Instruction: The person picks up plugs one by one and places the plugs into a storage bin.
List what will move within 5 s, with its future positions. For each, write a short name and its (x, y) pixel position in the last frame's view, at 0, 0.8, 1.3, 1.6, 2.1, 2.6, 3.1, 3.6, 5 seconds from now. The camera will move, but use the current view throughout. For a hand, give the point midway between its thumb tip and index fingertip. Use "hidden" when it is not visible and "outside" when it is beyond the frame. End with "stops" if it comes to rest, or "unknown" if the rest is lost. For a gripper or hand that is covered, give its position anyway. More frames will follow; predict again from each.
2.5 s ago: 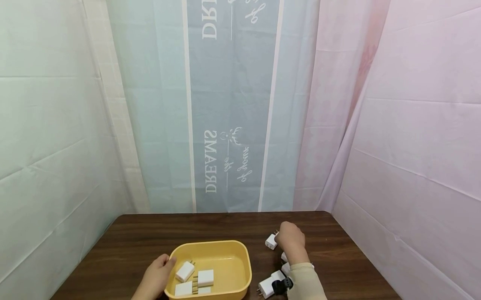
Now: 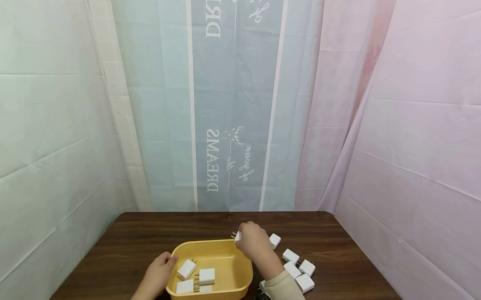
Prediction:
white plug: (238, 238) (224, 246) (212, 251) (207, 254) (205, 259) stops
right hand: (241, 241) (228, 250) (217, 257) (213, 259) (210, 262) (208, 264) (207, 267) (207, 269) (210, 265)

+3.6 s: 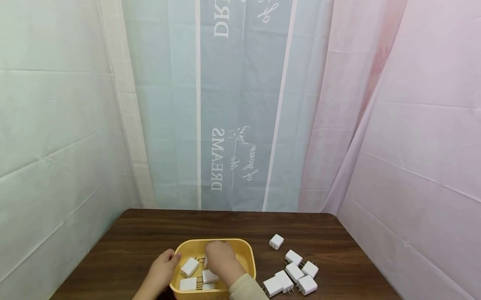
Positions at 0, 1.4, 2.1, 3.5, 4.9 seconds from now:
right hand: (210, 267) (213, 263) (216, 255) (238, 238) (280, 231)

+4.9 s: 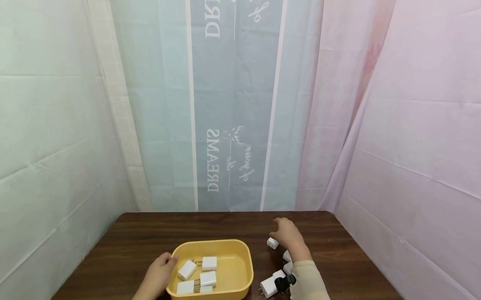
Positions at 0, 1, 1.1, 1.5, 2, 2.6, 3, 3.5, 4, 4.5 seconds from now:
white plug: (272, 242) (272, 241) (272, 240) (272, 240) (269, 236) (261, 230) (255, 233) (248, 237) (243, 242) (237, 249)
right hand: (277, 230) (279, 241) (279, 241) (278, 240) (275, 237) (266, 231) (260, 234) (253, 240) (248, 246) (241, 254)

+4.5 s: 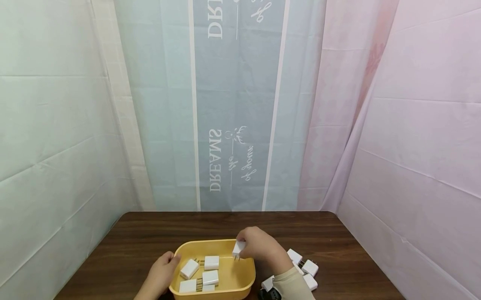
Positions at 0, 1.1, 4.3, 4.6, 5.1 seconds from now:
white plug: (239, 248) (233, 261) hidden (227, 281) (230, 282)
right hand: (243, 253) (236, 268) unknown

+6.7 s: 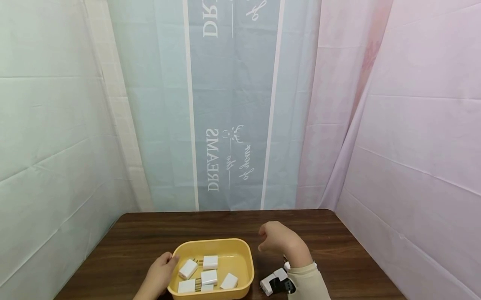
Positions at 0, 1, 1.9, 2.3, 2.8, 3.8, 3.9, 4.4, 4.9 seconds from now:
right hand: (264, 245) (280, 243) (288, 249) (289, 249) (290, 251) (292, 254) (292, 254) (292, 251) (288, 245)

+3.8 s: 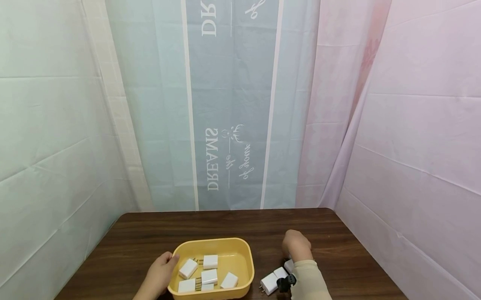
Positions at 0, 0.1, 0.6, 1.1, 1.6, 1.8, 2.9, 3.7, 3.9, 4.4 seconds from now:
white plug: hidden hidden (289, 255) (287, 251) (283, 247) (279, 243) (262, 239) (250, 240) (248, 241) (241, 245)
right hand: (292, 253) (292, 253) (292, 250) (288, 244) (283, 244) (281, 244) (269, 242) (253, 244) (252, 245) (244, 250)

